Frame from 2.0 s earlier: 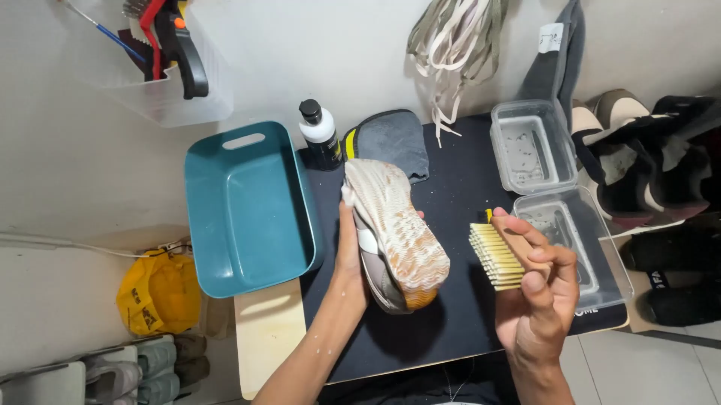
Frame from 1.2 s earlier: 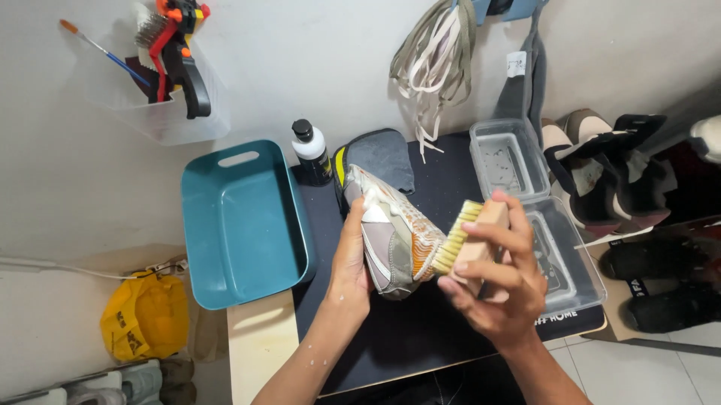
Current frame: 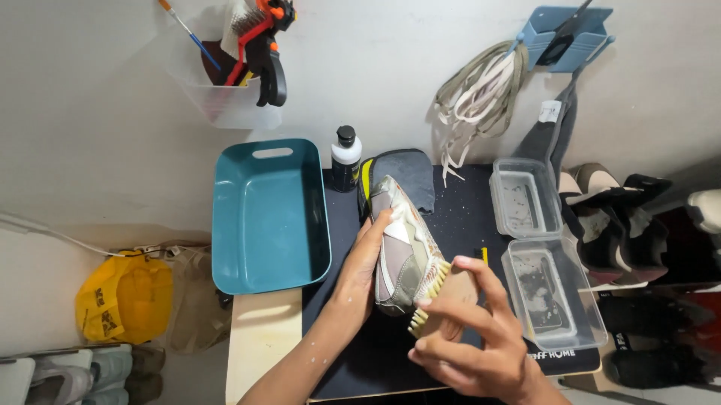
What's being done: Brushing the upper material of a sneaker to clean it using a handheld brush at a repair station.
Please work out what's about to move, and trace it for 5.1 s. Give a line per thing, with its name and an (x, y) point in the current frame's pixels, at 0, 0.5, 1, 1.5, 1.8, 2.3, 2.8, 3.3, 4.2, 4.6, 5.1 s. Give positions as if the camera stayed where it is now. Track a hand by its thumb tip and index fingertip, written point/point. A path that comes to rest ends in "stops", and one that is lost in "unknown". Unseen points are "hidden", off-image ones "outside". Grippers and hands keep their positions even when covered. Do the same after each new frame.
gray sneaker with gum sole: (403, 249) (401, 245) (399, 247) (399, 247) (402, 242) (411, 249) (417, 255) (420, 256) (411, 261) stops
wooden scrub brush: (444, 301) (437, 297) (454, 256) (454, 237) (439, 297) (480, 274) (506, 275) (506, 284) (501, 277) (503, 276) (495, 306)
left hand: (391, 211)/(398, 206) (390, 211)/(400, 208) (388, 212)/(400, 214) (379, 206)/(396, 209) (379, 204)/(400, 209) (380, 223)/(417, 222) (382, 228)/(410, 226) (384, 233)/(402, 255) (384, 248)/(409, 249) (383, 243)/(397, 257) (382, 241)/(406, 243)
right hand: (413, 351)/(424, 344) (408, 342)/(411, 339) (425, 294)/(432, 286) (441, 268)/(453, 254) (397, 335)/(409, 332) (446, 302)/(476, 298) (488, 284)/(503, 288) (486, 303)/(505, 301) (483, 273)/(487, 266) (488, 280)/(495, 272) (467, 331)/(486, 330)

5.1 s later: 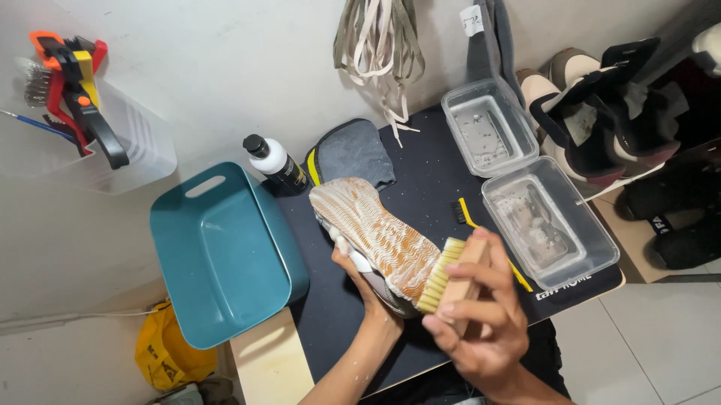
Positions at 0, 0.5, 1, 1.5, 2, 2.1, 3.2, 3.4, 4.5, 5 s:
gray sneaker with gum sole: (377, 244) (380, 242) (377, 241) (377, 242) (381, 241) (381, 242) (370, 241) (372, 243) (357, 241) (354, 240)
wooden scrub brush: (454, 281) (434, 320) (432, 309) (439, 303) (448, 274) (456, 250) (417, 322) (439, 279) (394, 301) (399, 272)
left hand: (339, 236)/(369, 226) (341, 239)/(370, 230) (341, 237)/(371, 224) (340, 237)/(370, 242) (338, 242)/(371, 232) (335, 244)/(369, 222) (328, 234)/(354, 223) (330, 231)/(355, 221) (324, 220)/(347, 215) (322, 218)/(345, 212)
right hand: (431, 320)/(448, 314) (398, 369)/(418, 371) (393, 346)/(406, 353) (402, 346)/(418, 349) (421, 305)/(443, 298) (443, 263)/(457, 255) (396, 369)/(395, 373) (406, 324)/(419, 326) (371, 351)/(371, 353) (375, 322)/(385, 322)

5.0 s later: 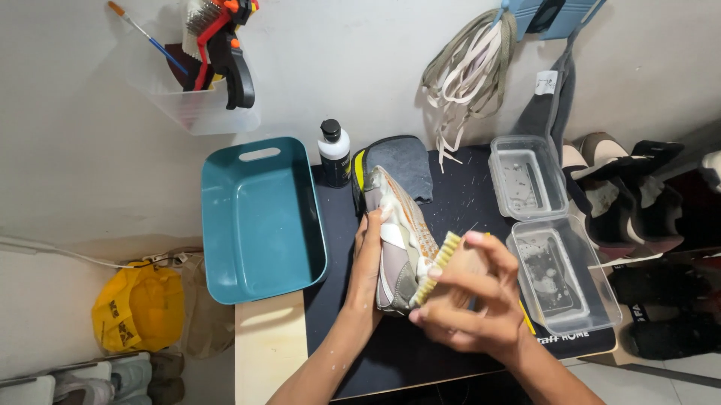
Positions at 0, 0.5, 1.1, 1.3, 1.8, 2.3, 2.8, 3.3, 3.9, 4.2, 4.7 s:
wooden scrub brush: (449, 275) (467, 247) (428, 300) (447, 258) (437, 235) (452, 256) (436, 310) (434, 299) (436, 241) (436, 271) (494, 250)
left hand: (379, 211)/(394, 213) (380, 210)/(395, 213) (372, 209)/(387, 219) (368, 202)/(401, 206) (384, 173)/(405, 194) (368, 199)/(394, 213) (361, 206)/(388, 218) (364, 215)/(388, 210) (387, 213)/(395, 207) (387, 211)/(390, 190) (404, 217)/(385, 179)
right hand: (414, 315)/(428, 316) (430, 284)/(447, 281) (407, 350)/(403, 350) (425, 300)/(439, 289) (424, 254)/(430, 246) (435, 295)/(453, 285) (392, 351)/(420, 349) (399, 345)/(407, 339) (413, 278)/(421, 270) (415, 310)/(421, 298) (534, 222)/(481, 232)

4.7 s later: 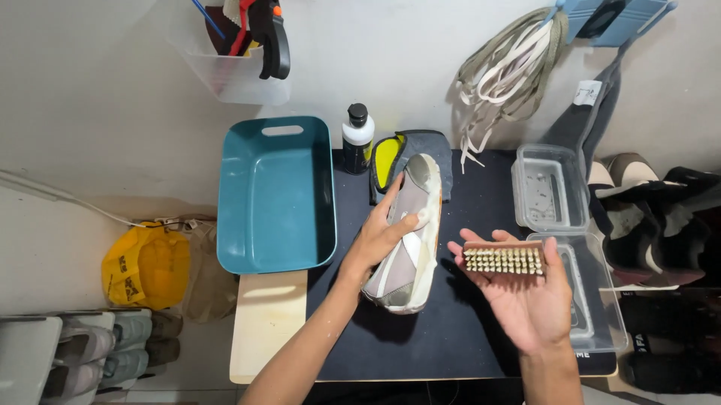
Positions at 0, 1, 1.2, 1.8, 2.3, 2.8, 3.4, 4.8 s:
gray sneaker with gum sole: (410, 236) (396, 258) (397, 259) (398, 280) (395, 279) (393, 276) (394, 273) (427, 285)
wooden scrub brush: (505, 258) (525, 203) (509, 196) (470, 210) (474, 209) (446, 218) (468, 211) (500, 228)
left hand: (418, 213)/(403, 172) (389, 230)/(415, 209) (389, 230)/(414, 212) (360, 236)/(378, 226) (359, 240)/(376, 231) (360, 247)/(376, 241) (398, 240)/(417, 236) (441, 302)/(444, 219)
right hand: (549, 235)/(494, 238) (577, 200)/(521, 177) (555, 191)/(515, 169) (458, 220)/(474, 195) (465, 217)/(479, 200) (428, 227)/(443, 208) (457, 223)/(470, 212) (495, 228)/(518, 186)

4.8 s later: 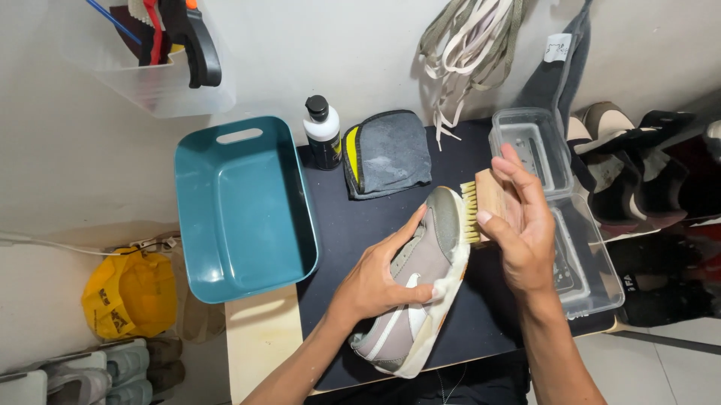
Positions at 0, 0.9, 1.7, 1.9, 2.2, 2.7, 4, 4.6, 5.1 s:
gray sneaker with gum sole: (419, 281) (407, 261) (386, 245) (390, 245) (397, 249) stops
wooden scrub brush: (487, 209) (451, 220) (423, 300) (434, 285) (434, 220) (430, 216) (441, 227) (445, 300) (433, 251)
left hand: (437, 298)/(426, 207) (426, 268)/(385, 190) (401, 236)/(346, 184) (405, 241)/(350, 182) (409, 243)/(365, 185) (409, 242)/(366, 187) (417, 246)/(369, 188) (415, 238)/(367, 186) (413, 238)/(369, 185)
right hand: (481, 211)/(500, 162) (443, 224)/(444, 175) (418, 309)/(412, 270) (429, 291)/(428, 256) (431, 226)/(426, 181) (432, 223)/(422, 180) (438, 229)/(434, 187) (444, 307)/(442, 268) (427, 256)/(424, 219)

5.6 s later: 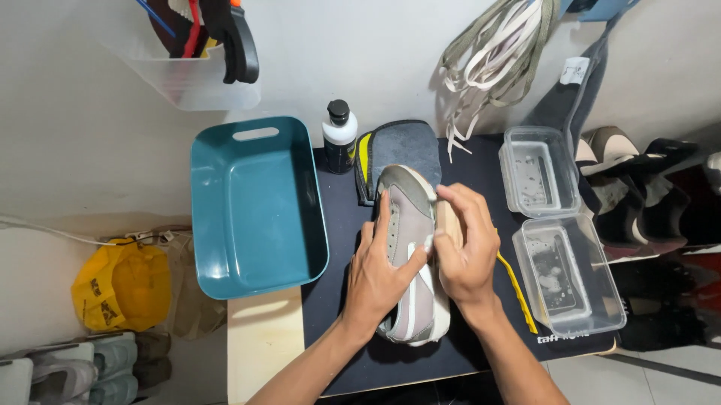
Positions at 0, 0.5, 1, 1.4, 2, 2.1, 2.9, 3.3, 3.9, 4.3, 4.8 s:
wooden scrub brush: (446, 225) (391, 151) (425, 176) (402, 156) (451, 326) (456, 318) (448, 300) (451, 238) (509, 305) (503, 287) (482, 249)
right hand: (442, 230)/(441, 190) (381, 146)/(370, 134) (416, 165)/(401, 149) (390, 149)/(375, 138) (450, 335)/(444, 296) (450, 319)/(450, 287) (440, 302)/(442, 270) (445, 251)/(442, 203) (532, 285)/(515, 272) (542, 264)/(481, 250) (504, 246)/(484, 207)

